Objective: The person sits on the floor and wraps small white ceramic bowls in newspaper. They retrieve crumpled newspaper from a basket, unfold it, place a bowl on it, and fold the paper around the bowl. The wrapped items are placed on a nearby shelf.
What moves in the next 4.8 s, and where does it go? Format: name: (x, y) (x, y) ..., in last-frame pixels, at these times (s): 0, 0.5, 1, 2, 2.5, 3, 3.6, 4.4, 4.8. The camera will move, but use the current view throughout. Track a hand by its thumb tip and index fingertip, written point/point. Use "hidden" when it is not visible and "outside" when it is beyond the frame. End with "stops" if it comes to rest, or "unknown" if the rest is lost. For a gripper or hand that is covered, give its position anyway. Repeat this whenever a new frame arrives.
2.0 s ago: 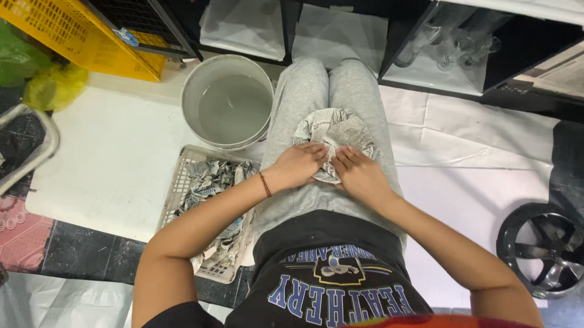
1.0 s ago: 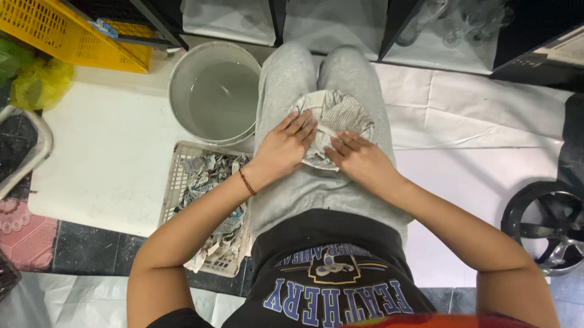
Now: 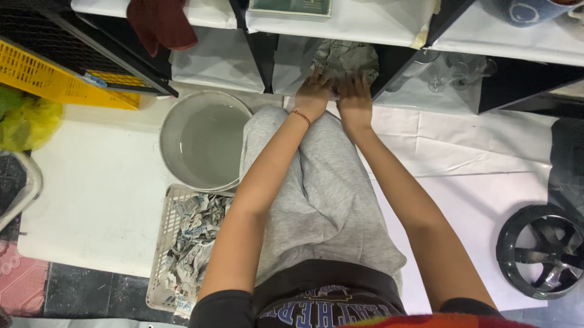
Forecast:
round newspaper-wrapped bundle: (346, 64) (318, 71) stops
small newspaper sheet: hidden hidden hidden (187, 261) (177, 274) (231, 231) (251, 176) (256, 167) (243, 139)
left hand: (325, 91)/(330, 79) (332, 102)/(338, 87) (219, 163)/(217, 155) (176, 273)/(174, 263) (186, 302)/(135, 279) (156, 233)/(168, 226) (195, 180)/(201, 182) (209, 154)/(210, 156) (187, 134)/(201, 126)
right hand: (344, 100)/(345, 81) (338, 104)/(342, 84) (233, 192)/(223, 171) (173, 290)/(155, 254) (189, 240)/(191, 231) (286, 208)/(289, 203) (328, 175)/(339, 166) (315, 197)/(301, 200) (288, 185)/(285, 179)

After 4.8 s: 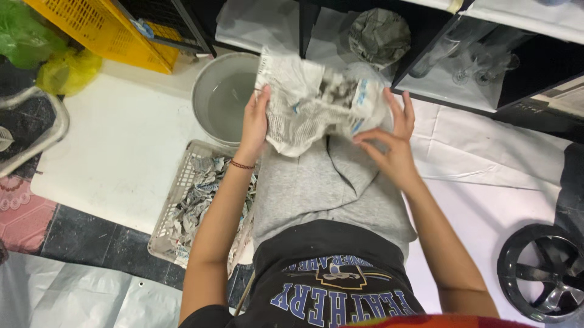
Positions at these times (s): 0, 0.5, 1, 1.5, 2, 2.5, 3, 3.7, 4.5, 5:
small newspaper sheet: (315, 102) (322, 1) outside (336, 35) (305, 138) (301, 179) (303, 187) (306, 188) (318, 176) (323, 172)
small white ceramic dish: hidden hidden outside outside (339, 140) (319, 177) (319, 190) (314, 196) (316, 184) (322, 180)
left hand: (266, 89)/(276, 84) outside outside (309, 25)/(347, 11) (255, 145)/(268, 142) (265, 192)/(254, 176) (261, 197)/(258, 195) (269, 214)/(261, 170) (293, 201)/(258, 151) (332, 226)/(325, 188)
right hand: (355, 150)/(357, 142) outside outside (391, 23)/(397, 14) (354, 162)/(349, 157) (345, 188)/(333, 184) (349, 188)/(333, 188) (345, 195)/(330, 193) (342, 198)/(327, 191) (355, 190)/(361, 178)

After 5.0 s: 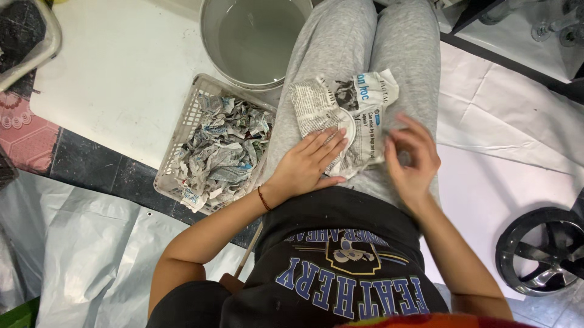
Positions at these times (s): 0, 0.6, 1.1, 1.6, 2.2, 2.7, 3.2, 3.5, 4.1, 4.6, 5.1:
small newspaper sheet: (345, 118) (349, 112) (339, 105) (321, 117) (324, 127) (342, 134) (340, 136) (358, 125) outside outside outside
left hand: (345, 181)/(344, 137) (327, 156)/(328, 139) (330, 156)/(338, 131) (333, 162)/(335, 138) (307, 114)/(300, 105) (319, 146)/(330, 117) (319, 156)/(325, 132) (319, 138)/(330, 127) outside outside (372, 5)/outside
right hand: (380, 145)/(391, 132) (358, 169)/(356, 138) (389, 136)/(400, 112) (349, 138)/(339, 121) (320, 161)/(316, 138) (323, 159)/(323, 152) (339, 152)/(327, 137) (339, 138)/(333, 131) outside outside (383, 20)/outside

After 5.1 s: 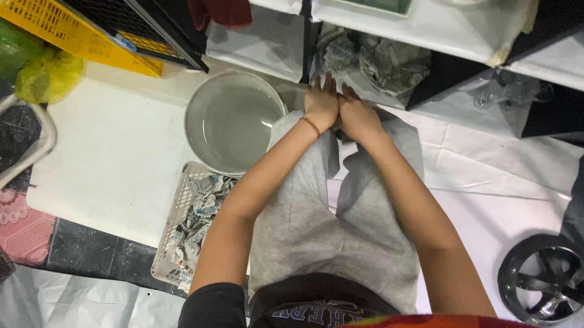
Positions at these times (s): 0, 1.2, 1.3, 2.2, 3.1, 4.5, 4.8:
small white ceramic dish: hidden hidden hidden (225, 206) (244, 209) (356, 232) (412, 233)
large newspaper sheet with blue headline: hidden hidden hidden (216, 223) (208, 243) (281, 188) (321, 172)
left hand: (333, 103)/(333, 80) outside outside (217, 228)/(200, 217) (198, 249)/(198, 238) (210, 219)/(194, 196) (244, 198)/(217, 167)

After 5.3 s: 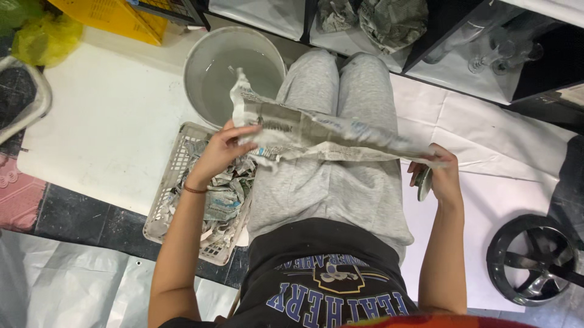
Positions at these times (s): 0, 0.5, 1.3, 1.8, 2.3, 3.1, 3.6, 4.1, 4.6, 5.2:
small white ceramic dish: (424, 183) (427, 183) (417, 187) (411, 181) (431, 183) (361, 166) (370, 160) (370, 153) (382, 180) (394, 215)
large newspaper sheet with blue headline: (328, 135) (337, 137) (328, 134) (326, 134) (312, 136) (305, 139) (323, 92) (320, 89) (312, 102) (337, 126)
white bowl with colorful pattern: hidden hidden hidden hidden hidden hidden hidden hidden (324, 104) (344, 131)
left hand: (254, 148)/(252, 121) (269, 157)/(244, 100) (250, 152)/(255, 125) (308, 167)/(318, 173) (338, 195)/(374, 145) (300, 22)/(303, 21) unknown
right hand: (423, 152)/(420, 160) (437, 151)/(444, 155) (426, 157)/(426, 149) (416, 152)/(414, 155) (447, 150)/(472, 138) (344, 136)/(345, 117) (355, 130)/(356, 126) (362, 123)/(364, 121) (385, 158)/(385, 159) (397, 193)/(404, 197)

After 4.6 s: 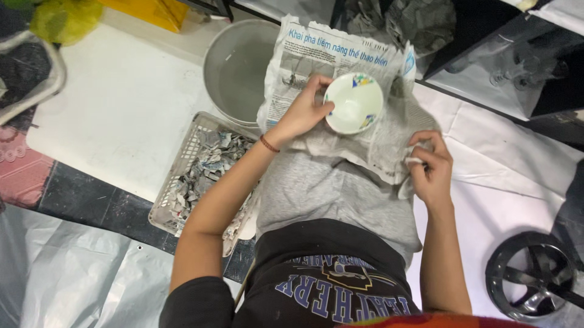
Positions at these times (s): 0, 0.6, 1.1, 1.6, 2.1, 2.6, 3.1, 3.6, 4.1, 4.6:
small white ceramic dish: (408, 185) (417, 222) (424, 217) (414, 178) (393, 194) (392, 193) (386, 194) (422, 197) (403, 178) (400, 188)
large newspaper sheet with blue headline: (342, 100) (365, 127) (359, 128) (350, 123) (344, 118) (342, 126) (372, 130) (383, 131) (387, 134) (384, 114)
white bowl with colorful pattern: (353, 103) (372, 132) (381, 137) (358, 131) (361, 131) (365, 131) hidden hidden hidden hidden
left hand: (332, 106)/(333, 85) (349, 133)/(350, 111) (361, 137)/(363, 118) (357, 137)/(362, 111) (361, 131)/(365, 108) (294, 112)/(291, 110) (375, 142)/(375, 137) (384, 166)/(380, 136) (364, 149)/(384, 146) (380, 161)/(374, 145)
right hand: (413, 163)/(413, 164) (423, 200)/(430, 205) (422, 202)/(447, 187) (393, 144)/(414, 114) (362, 166)/(375, 143) (359, 174)/(372, 142) (364, 170)/(382, 136) (401, 181)/(408, 169) (382, 180)/(381, 170) (391, 150)/(395, 147)

